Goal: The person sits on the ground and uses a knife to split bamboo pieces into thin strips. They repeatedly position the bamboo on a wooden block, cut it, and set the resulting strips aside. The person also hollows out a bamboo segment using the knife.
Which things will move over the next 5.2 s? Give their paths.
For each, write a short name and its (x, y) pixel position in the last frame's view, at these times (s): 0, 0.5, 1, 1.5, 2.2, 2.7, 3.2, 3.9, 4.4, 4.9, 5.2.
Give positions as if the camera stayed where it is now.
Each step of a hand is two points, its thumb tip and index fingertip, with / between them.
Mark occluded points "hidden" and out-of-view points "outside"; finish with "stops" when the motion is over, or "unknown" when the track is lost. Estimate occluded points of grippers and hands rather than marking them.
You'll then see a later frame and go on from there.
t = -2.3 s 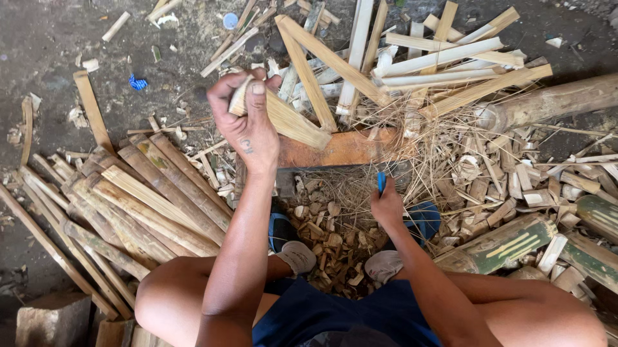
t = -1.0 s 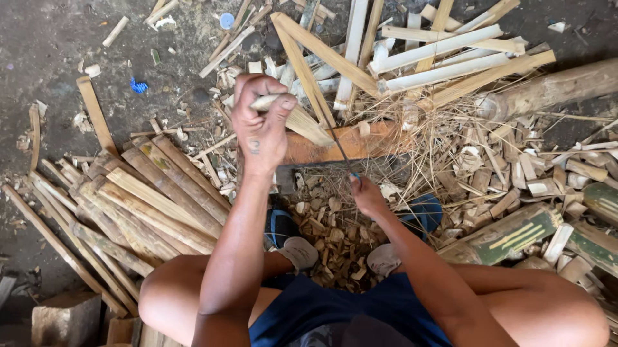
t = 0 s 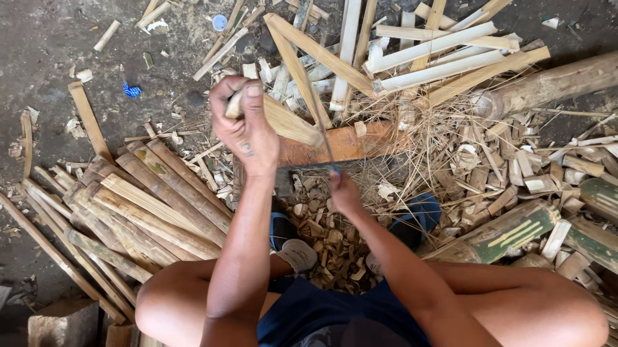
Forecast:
long knife with blue handle: (323, 133) (333, 145) (328, 142) (302, 100) (340, 143) (341, 150) (312, 132) (304, 129) (302, 119) (307, 116) (333, 144)
tan bamboo slat: (280, 119) (286, 113) (288, 115) (287, 107) (272, 89) (282, 67) (271, 113) (274, 128) (273, 105) (273, 99) (270, 107)
left hand: (255, 83)/(250, 83) (259, 90)/(257, 65) (281, 83)/(271, 83) (282, 71)/(273, 75) (305, 106)/(273, 86) (297, 96)/(284, 91) (235, 88)/(242, 72) (245, 103)/(259, 101) (303, 103)/(251, 78) (288, 71)/(226, 63) (267, 78)/(224, 69)
right hand: (333, 169)/(331, 173) (347, 178)/(348, 193) (343, 180)/(343, 189) (328, 168)/(321, 179) (350, 179)/(351, 192) (353, 187)/(350, 199) (340, 189)/(335, 194) (337, 195)/(334, 201) (336, 187)/(333, 185) (336, 175)/(332, 184) (343, 173)/(341, 193)

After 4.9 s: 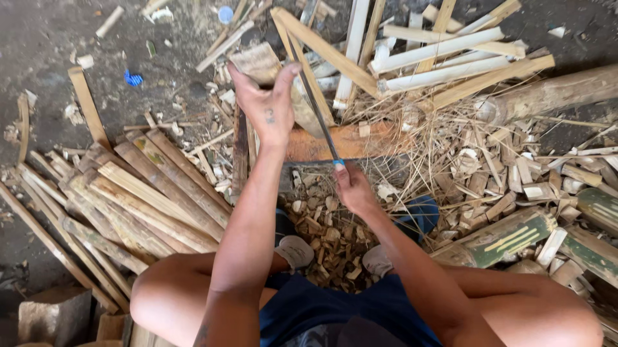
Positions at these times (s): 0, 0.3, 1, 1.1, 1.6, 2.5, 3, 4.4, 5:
long knife with blue handle: (317, 111) (340, 140) (228, 175) (200, 192) (197, 201) (280, 130) (382, 117) (395, 106) (396, 96)
tan bamboo slat: (285, 92) (281, 100) (150, 148) (131, 184) (158, 210) hidden hidden hidden hidden
bamboo slat with dark stain: (239, 154) (239, 154) (239, 154) (239, 154) (239, 154) (209, 106) (271, 80) (390, 142) (377, 133)
left hand: (302, 64)/(239, 53) (280, 70)/(236, 59) (189, 169)/(170, 172) (169, 196)/(151, 202) (176, 205)/(157, 204) (247, 152)/(233, 146) (290, 84)/(257, 58) (402, 166)/(390, 125) (383, 165)/(354, 124)
right hand: (342, 172)/(338, 181) (349, 170)/(346, 190) (264, 202)/(276, 214) (244, 216)/(255, 227) (231, 222)/(243, 228) (295, 185)/(300, 187) (385, 193)/(389, 174) (446, 212)/(459, 202) (459, 194)/(465, 182)

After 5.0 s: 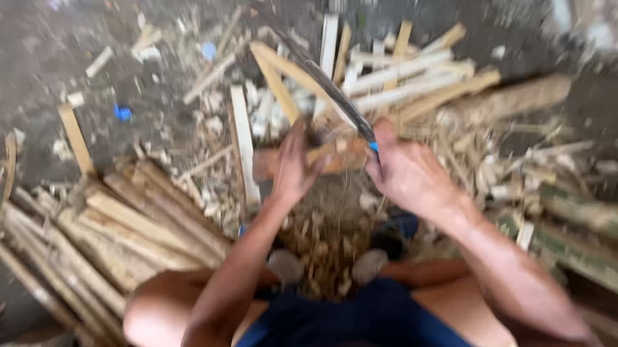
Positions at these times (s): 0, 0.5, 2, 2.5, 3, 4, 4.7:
long knife with blue handle: (326, 87) (312, 88) (308, 147) (305, 145) (299, 149) (291, 118) (302, 94)
bamboo slat with dark stain: (323, 125) (319, 121) (361, 108) (263, 89) (256, 96) (239, 111) (268, 75)
thin yellowish split bamboo strip: hidden hidden (363, 80) (296, 80) (284, 96) (345, 87) (361, 69)
left hand: (330, 151)/(300, 115) (294, 7)/(268, 45) (288, 78)/(285, 68) (227, 35)/(242, 42) (220, 49)/(226, 38) (198, 84)/(189, 66) (260, 65)/(254, 42)
right hand: (387, 163)/(390, 153) (369, 131)/(373, 123) (320, 156)/(320, 139) (309, 181)/(315, 178) (299, 178)/(305, 173) (306, 161)/(308, 157) (324, 168)/(326, 164)

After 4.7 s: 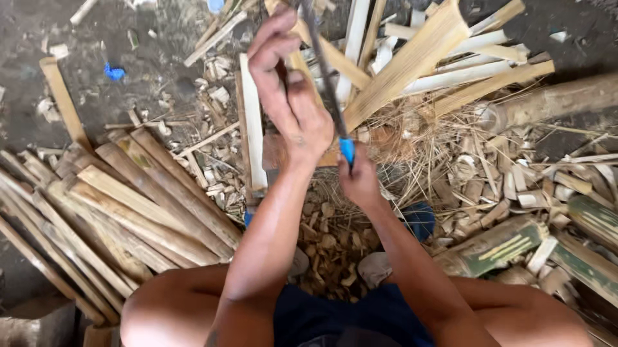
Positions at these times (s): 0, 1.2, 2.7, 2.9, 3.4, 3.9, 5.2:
long knife with blue handle: (328, 87) (319, 137) (342, 159) (316, 138) (329, 145) (318, 141) (354, 162)
bamboo slat with dark stain: (301, 82) (316, 167) (311, 149) (309, 146) (318, 147) (306, 133) (313, 114)
thin yellowish split bamboo strip: (406, 66) (434, 64) stops
left hand: (297, 77)/(294, 49) (313, 145)/(297, 137) (284, 131)/(283, 99) (316, 134)/(298, 114) (329, 125)/(307, 116) (297, 99)/(280, 99) (330, 127)/(324, 120)
right hand: (346, 175)/(348, 170) (368, 230)/(350, 228) (357, 197)/(353, 208) (352, 213)/(344, 218) (351, 199)/(346, 206) (336, 191)/(329, 193) (366, 204)/(363, 212)

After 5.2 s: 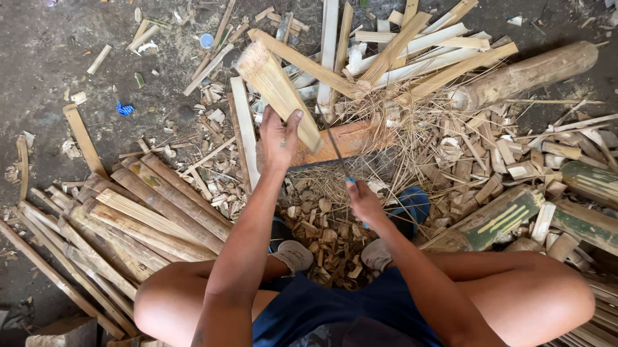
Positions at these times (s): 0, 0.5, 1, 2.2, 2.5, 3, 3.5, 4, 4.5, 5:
long knife with blue handle: (334, 147) (316, 147) (319, 146) (324, 151) (307, 125) (331, 155) (274, 153) (180, 230) (206, 191) (232, 164)
bamboo slat with dark stain: (282, 98) (261, 129) (259, 134) (270, 114) (259, 101) (254, 101) (183, 138) (104, 262) (123, 257) (123, 257)
left hand: (297, 106)/(293, 103) (219, 96)/(233, 95) (230, 107)/(241, 108) (283, 98)/(249, 87) (265, 77)/(231, 73) (278, 99)/(262, 91) (219, 143)/(200, 147) (148, 253)/(120, 271) (226, 202)/(221, 197) (263, 193)/(251, 186)
right hand: (348, 182)/(349, 193) (324, 178)/(325, 187) (338, 185)/(340, 196) (338, 178)/(337, 193) (327, 176)/(322, 185) (341, 186)/(342, 201) (301, 191)/(308, 200) (223, 245)/(237, 242) (241, 221)/(253, 216) (262, 203)/(269, 201)

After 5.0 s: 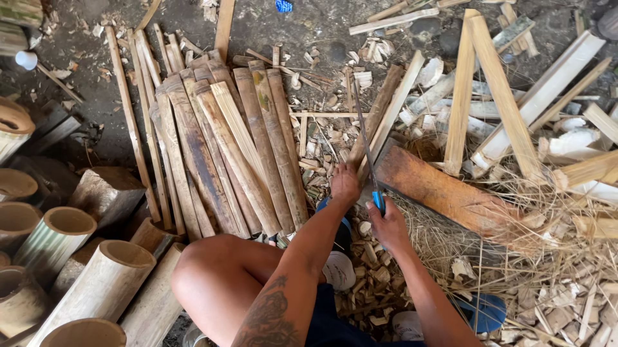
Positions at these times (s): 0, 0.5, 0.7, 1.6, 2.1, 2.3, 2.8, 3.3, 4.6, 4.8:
long knife with blue handle: (366, 145) (494, 154) (562, 203) outside outside outside outside outside (564, 179) (476, 226)
bamboo slat with white inner face: (390, 116) (422, 83) (452, 112) (581, 253) (596, 263) (592, 240) (588, 240) outside outside (538, 245)
left hand: (356, 180)/(350, 164) (399, 172)/(393, 149) (477, 135)/(485, 116) (563, 286)/outside (578, 301)/outside (568, 281)/(617, 230) (556, 284)/(580, 228) outside outside/(568, 127) (543, 148)/(526, 138)
right hand: (368, 204)/(372, 204) (445, 229)/(443, 231) (510, 280)/(516, 268) outside outside outside outside outside (546, 258)/(552, 248) (478, 236)/(482, 229)

